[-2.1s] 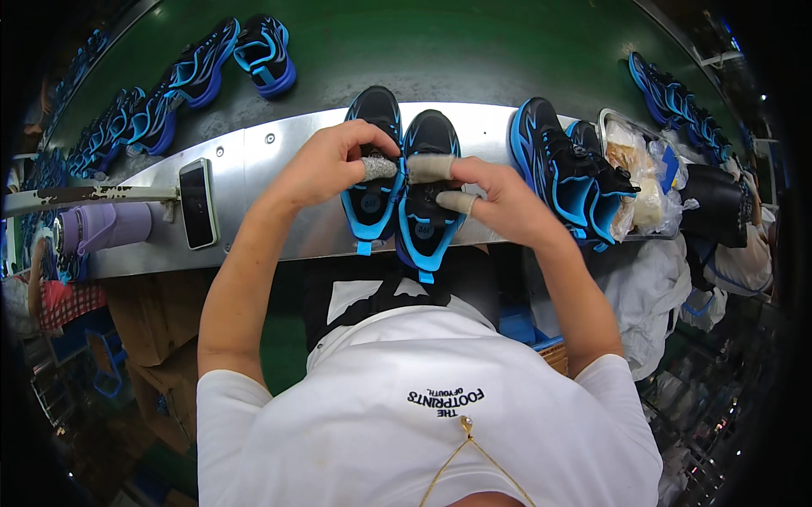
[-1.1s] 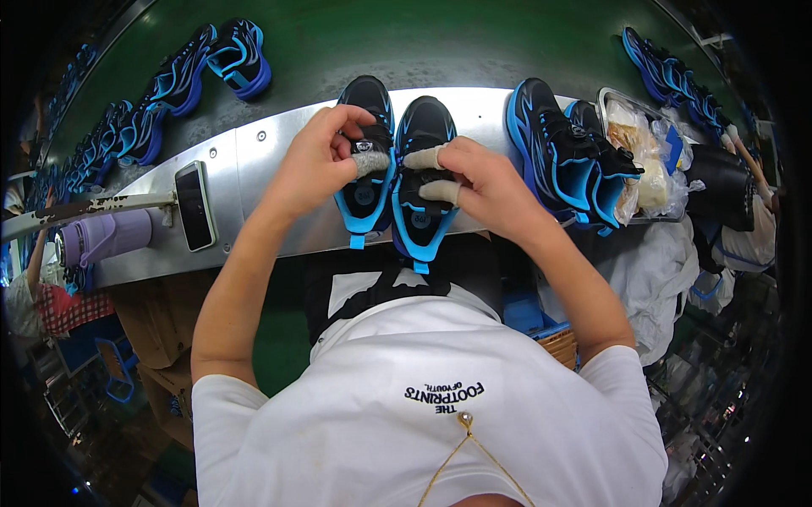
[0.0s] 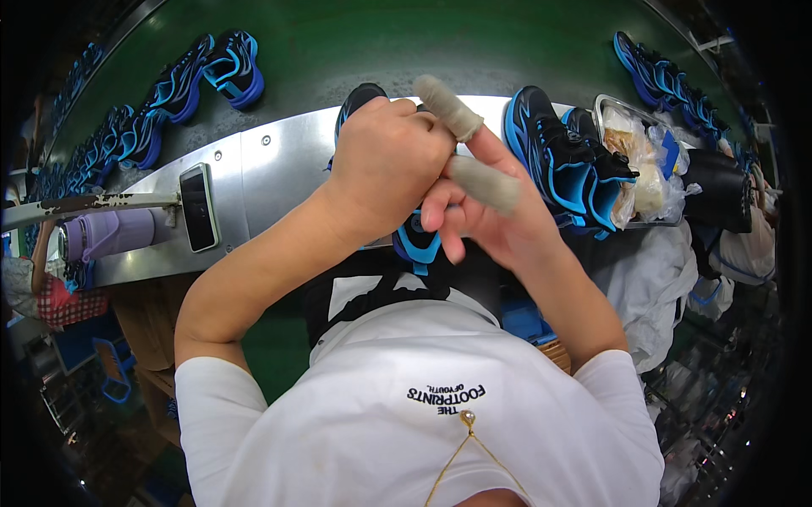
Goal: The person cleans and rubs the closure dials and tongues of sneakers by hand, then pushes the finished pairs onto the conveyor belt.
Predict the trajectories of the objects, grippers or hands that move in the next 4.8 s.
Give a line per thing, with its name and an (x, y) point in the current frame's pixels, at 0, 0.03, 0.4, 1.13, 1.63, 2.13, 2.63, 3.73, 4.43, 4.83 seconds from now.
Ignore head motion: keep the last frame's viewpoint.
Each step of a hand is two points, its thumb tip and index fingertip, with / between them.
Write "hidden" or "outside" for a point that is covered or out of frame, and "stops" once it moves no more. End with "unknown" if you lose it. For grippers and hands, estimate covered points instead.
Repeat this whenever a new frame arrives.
black and blue sneaker: (359, 112) (359, 112) (366, 164) (362, 162) (362, 162) (362, 162) (365, 167) (367, 178) (363, 174) (366, 157)
black and blue sneaker: (417, 238) (417, 238) (424, 184) (424, 176) (425, 180) (425, 179) (424, 195) (424, 195) (424, 195) (429, 186)
left hand: (432, 166)/(435, 156) (428, 169)/(434, 155) (369, 166)/(380, 150) (428, 217)/(440, 213) (425, 223)/(438, 216) (423, 219)/(435, 211) (368, 179)/(378, 146) (365, 174)/(370, 138) (361, 183)/(379, 150) (402, 260)/(412, 233)
right hand: (448, 159)/(418, 103) (440, 155)/(418, 99) (428, 205)/(406, 168) (428, 202)/(407, 160) (428, 203)/(406, 163) (424, 206)/(412, 154) (367, 103)/(366, 77) (337, 110)/(341, 92) (336, 110)/(341, 94) (458, 105)/(446, 88)

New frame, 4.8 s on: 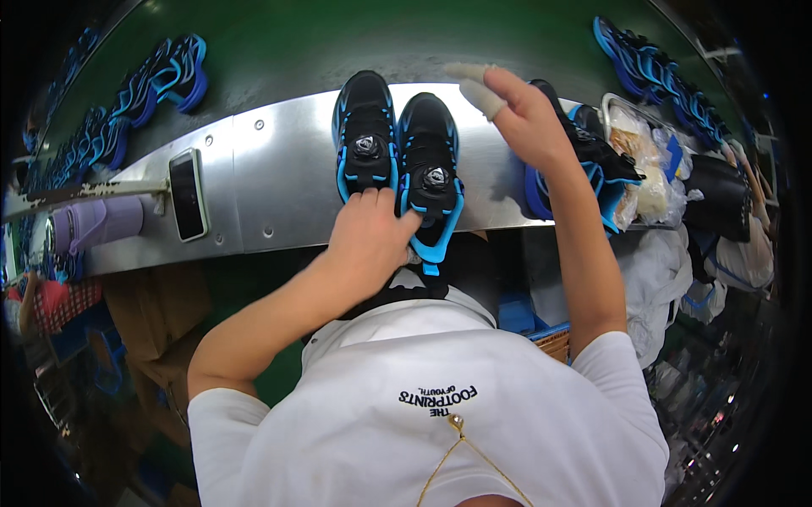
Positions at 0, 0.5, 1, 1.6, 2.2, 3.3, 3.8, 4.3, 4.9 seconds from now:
black and blue sneaker: (365, 146) (164, 95) stops
black and blue sneaker: (430, 177) (217, 53) stops
black and blue sneaker: (558, 158) (558, 158) (507, 158) (346, 185) (356, 186) (369, 184) stops
black and blue sneaker: (604, 165) (604, 165) (578, 161) (426, 171) (427, 169) (429, 168) stops
left hand: (400, 253)/(411, 225) (312, 49)/(333, 24) (495, 200)/(501, 184) (327, 200)/(329, 159) (337, 216)/(366, 197) (423, 208)/(444, 192) (354, 156)/(367, 144) (364, 196)/(383, 168) (347, 216)/(383, 180)
right hand: (465, 96)/(453, 77) (620, 226)/(623, 210) (571, 211)/(575, 194) (452, 171)/(450, 130) (448, 175)/(427, 146) (455, 207)/(467, 160) (468, 155)/(452, 121) (444, 170)/(420, 145) (446, 176)/(412, 147)

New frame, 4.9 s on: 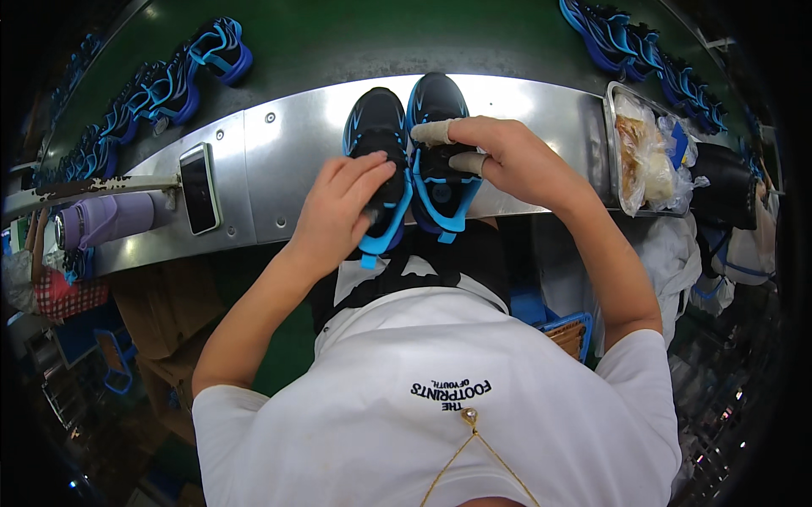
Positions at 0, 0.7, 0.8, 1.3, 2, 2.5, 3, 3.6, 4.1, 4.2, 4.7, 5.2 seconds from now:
left hand: (358, 204)/(392, 167) (380, 186)/(390, 162) (383, 188)/(393, 163) (419, 201)/(441, 182) (440, 185)/(443, 179) (436, 190)/(447, 190) (440, 191)/(451, 188) (445, 180)/(460, 181) (444, 184)/(461, 183) stops
right hand: (454, 162)/(420, 134) (448, 170)/(419, 136) (450, 163)/(420, 129) (449, 166)/(419, 128) (454, 116)/(432, 96) (450, 159)/(423, 123) (444, 169)/(418, 126) (444, 161)/(420, 125) (447, 162)/(423, 119) (452, 162)/(422, 124) (453, 162)/(423, 123) (455, 144)/(440, 114)

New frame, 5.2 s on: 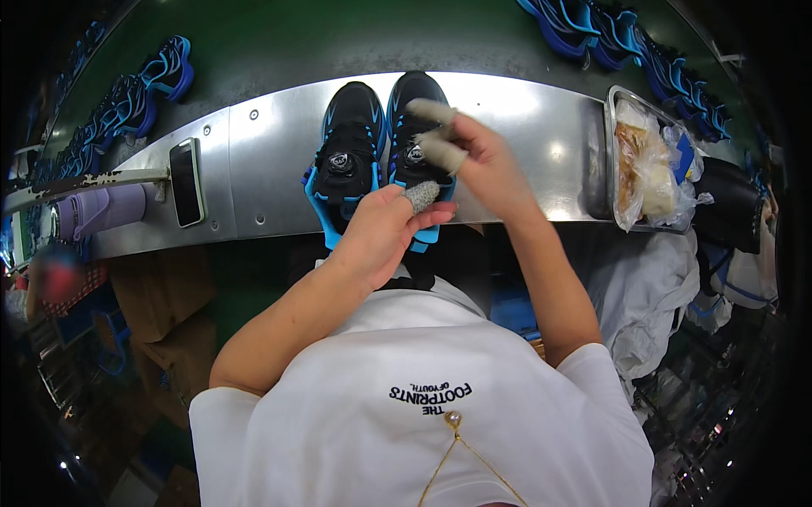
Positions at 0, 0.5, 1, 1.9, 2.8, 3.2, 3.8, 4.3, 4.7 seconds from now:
left hand: (423, 193)/(440, 188) (421, 201)/(430, 198) (429, 196)/(427, 200) (389, 191)/(437, 154) (367, 235)/(396, 209) (420, 198)/(436, 196) (421, 205)/(438, 202) (405, 173)/(384, 166) (408, 179)/(385, 165)
right hand: (430, 148)/(417, 116) (428, 120)/(419, 103) (447, 136)/(434, 116) (426, 201)/(441, 142) (465, 177)/(463, 145) (424, 178)/(395, 138) (418, 172)/(402, 130) (398, 200)/(412, 119) (401, 200)/(411, 123)

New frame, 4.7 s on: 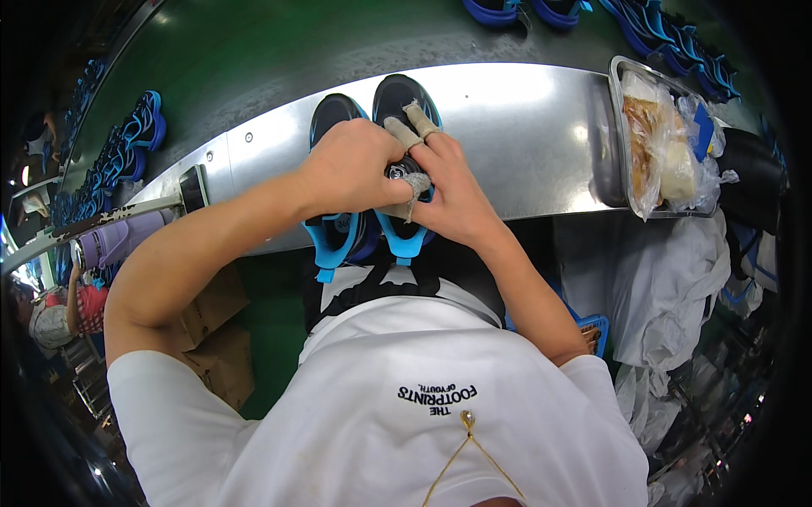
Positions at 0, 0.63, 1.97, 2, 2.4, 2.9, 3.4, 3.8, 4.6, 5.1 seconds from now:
black and blue sneaker: (339, 184) (339, 184) (334, 186) (335, 185) (347, 184) (336, 205) (329, 198) (328, 199) (331, 209) (333, 190)
left hand: (395, 186)/(372, 174) (371, 183)/(371, 156) (337, 189)/(334, 154) (336, 193)/(338, 160) (339, 199)/(346, 158) (320, 220)/(319, 186) (315, 214)/(310, 178) (319, 220)/(311, 175) (322, 226)/(329, 201) (385, 276)/(404, 231)
right hand: (395, 206)/(394, 127) (423, 188)/(423, 124) (385, 116)/(379, 85) (377, 115)/(372, 85) (316, 116)/(317, 94) (304, 142)/(303, 124) (303, 129)/(302, 115) (300, 130)/(298, 117) (299, 133)/(295, 121) (351, 67)/(340, 69)

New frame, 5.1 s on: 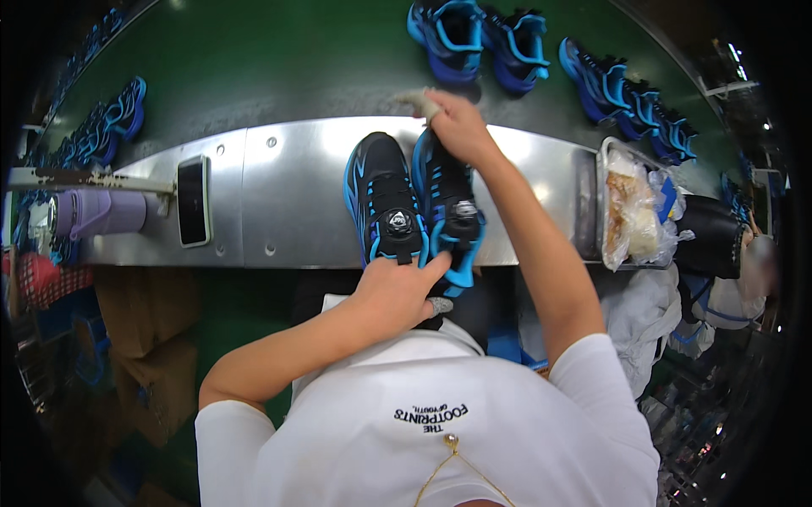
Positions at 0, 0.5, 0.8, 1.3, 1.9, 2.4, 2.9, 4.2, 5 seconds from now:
black and blue sneaker: (387, 213) (248, 52) (207, 75) stops
black and blue sneaker: (452, 209) (300, 43) (262, 54) stops
black and blue sneaker: (447, 41) (447, 41) (447, 41) (438, 56) (379, 191) (368, 209) (382, 217) (386, 216) (386, 200)
black and blue sneaker: (514, 48) (514, 48) (507, 47) (485, 66) (433, 175) (427, 216) (428, 212) (450, 206) (474, 195)
left hand: (421, 301)/(448, 263) (288, 65)/(283, 40) (324, 190)/(338, 160) (229, 189)/(197, 174) (262, 183)/(239, 155) (390, 219)/(408, 187) (411, 252)/(419, 237) (441, 293)/(460, 267) (443, 265)/(454, 239)
right hand: (425, 103)/(408, 100) (510, 79)/(515, 51) (510, 73)/(498, 41) (460, 71)/(473, 62) (426, 269)/(426, 240) (458, 211)/(441, 171) (460, 225)/(439, 192) (472, 204)/(453, 160) (459, 221)/(447, 182)

